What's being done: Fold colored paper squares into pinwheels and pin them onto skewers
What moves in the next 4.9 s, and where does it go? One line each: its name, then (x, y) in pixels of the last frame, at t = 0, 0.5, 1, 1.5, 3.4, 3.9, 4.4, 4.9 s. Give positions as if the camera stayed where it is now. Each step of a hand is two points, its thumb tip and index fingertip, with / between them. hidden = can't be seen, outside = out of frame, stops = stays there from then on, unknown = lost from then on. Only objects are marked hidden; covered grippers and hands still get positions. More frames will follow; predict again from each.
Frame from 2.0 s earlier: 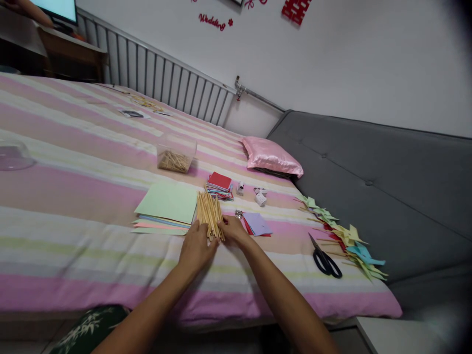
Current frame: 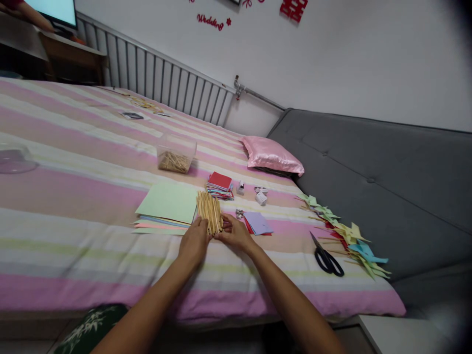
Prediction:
purple paper square: (257, 222) (257, 222) (257, 222) (257, 222) (257, 222) (257, 222) (259, 220) (268, 214)
left hand: (210, 233)/(211, 227) (208, 236)/(210, 229) (201, 237)/(207, 225) (207, 233)/(209, 226) (204, 224)/(209, 225) (205, 224)/(208, 225) (203, 219)/(203, 213) (208, 218)/(209, 213)
right hand: (215, 238)/(218, 214) (213, 242)/(218, 215) (213, 235)/(218, 214) (212, 236)/(217, 215) (213, 225)/(210, 220) (251, 223)/(253, 215) (257, 229)/(256, 223) (275, 215)/(272, 214)

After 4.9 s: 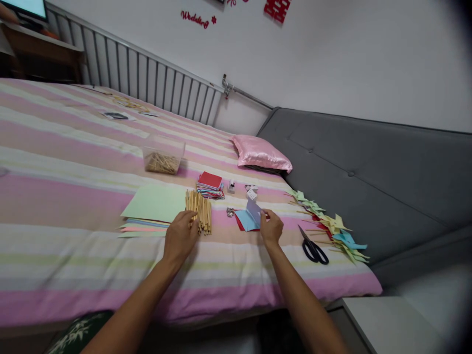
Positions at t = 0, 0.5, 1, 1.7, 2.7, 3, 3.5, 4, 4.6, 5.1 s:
purple paper square: (254, 211) (231, 213) (208, 246) (205, 256) (201, 261) (203, 261) (204, 260) (203, 256) (202, 254) (196, 248)
left hand: (197, 219)/(199, 214) (206, 218)/(221, 231) (214, 231)/(217, 224) (216, 240)/(219, 233) (218, 248)/(221, 244) (219, 247)/(222, 245) (219, 256)/(222, 246) (217, 247)/(218, 239) (216, 246)/(216, 233) (210, 238)/(210, 226)
right hand: (263, 212)/(260, 211) (248, 227)/(244, 221) (242, 246)/(233, 245) (242, 252)/(230, 247) (221, 260)/(223, 264) (221, 259)/(224, 264) (223, 256)/(225, 259) (223, 246)/(223, 249) (223, 242)/(222, 238) (224, 264)/(215, 250)

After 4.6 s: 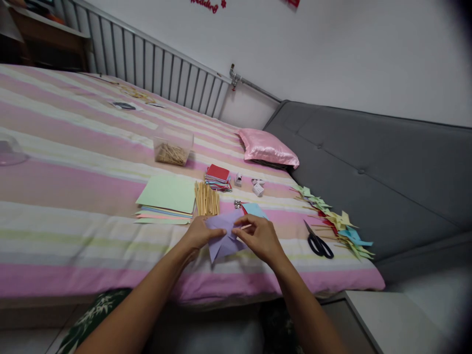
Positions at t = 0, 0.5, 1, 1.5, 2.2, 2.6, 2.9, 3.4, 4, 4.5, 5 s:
purple paper square: (226, 235) (220, 229) (220, 225) (220, 223) (222, 223) (222, 221) (223, 222) (226, 224) (227, 237) (225, 235) (222, 237)
left hand: (229, 233)/(227, 222) (222, 226)/(221, 215) (224, 226)/(221, 217) (224, 224)/(222, 217) (226, 225)/(223, 216) (228, 225)/(224, 216) (226, 223)/(223, 216) (227, 221)/(228, 217) (230, 233)/(231, 229) (226, 227)/(226, 225) (226, 229)/(225, 229)
right hand: (235, 230)/(233, 226) (236, 250)/(227, 236) (227, 237)/(225, 238) (228, 228)/(231, 236) (230, 225)/(234, 237) (229, 225)/(235, 237) (230, 227)/(245, 219) (233, 221)/(237, 213) (229, 233)/(231, 216) (234, 227)/(239, 203) (233, 228)/(233, 233)

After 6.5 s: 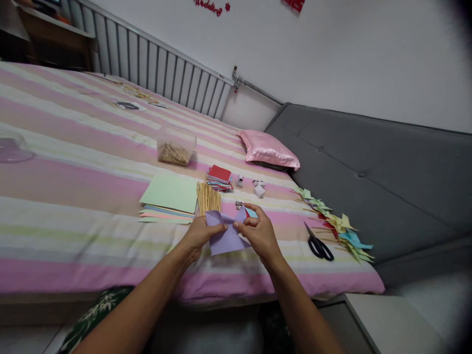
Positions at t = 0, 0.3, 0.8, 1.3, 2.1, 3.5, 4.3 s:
purple paper square: (228, 232) (227, 232) (223, 225) (221, 220) (224, 219) (228, 217) (229, 233)
left hand: (230, 227)/(229, 221) (229, 227)/(228, 220) (223, 220)/(220, 216) (225, 219)/(221, 214) (228, 220)/(225, 219) (227, 219)/(227, 215) (230, 231)/(225, 234)
right hand: (235, 222)/(243, 206) (241, 214)/(246, 204) (228, 245)/(221, 235) (226, 229)/(223, 233) (229, 222)/(230, 229) (231, 217)/(233, 221) (230, 232)/(238, 239)

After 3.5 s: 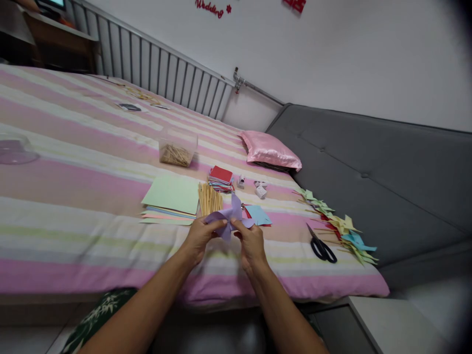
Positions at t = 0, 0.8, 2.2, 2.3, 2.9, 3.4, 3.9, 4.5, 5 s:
purple paper square: (229, 218) (231, 234) (220, 222) (221, 221) (223, 218) (224, 217) (219, 217) stops
left hand: (229, 221)/(228, 216) (232, 232)/(227, 236) (222, 222)/(217, 223) (222, 221)/(217, 224) (225, 220)/(222, 226) (226, 221)/(222, 228) (215, 222)/(213, 228) stops
right hand: (233, 218)/(234, 222) (232, 233)/(240, 240) (222, 236)/(220, 235) (224, 233)/(221, 235) (229, 225)/(227, 230) (228, 226)/(227, 233) (246, 218)/(242, 211) (238, 212)/(237, 213) (240, 213)/(236, 212)

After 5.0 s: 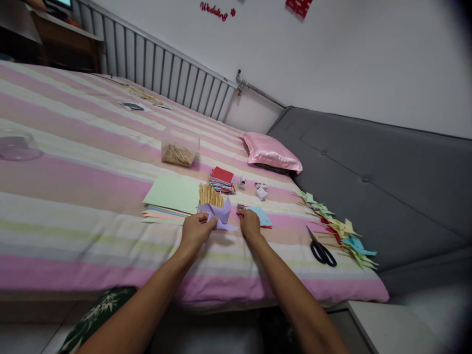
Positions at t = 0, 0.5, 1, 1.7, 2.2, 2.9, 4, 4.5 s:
left hand: (216, 220)/(215, 226) (218, 218)/(217, 225) (222, 217)/(220, 222) (228, 218)/(212, 230) (227, 219)/(216, 231) (227, 222)/(222, 229) stops
right hand: (241, 215)/(237, 213) (243, 215)/(239, 214) (229, 222)/(226, 223) (229, 219)/(228, 221) (230, 219)/(236, 215) (229, 221)/(226, 222) (227, 221)/(229, 223) (228, 222)/(233, 226)

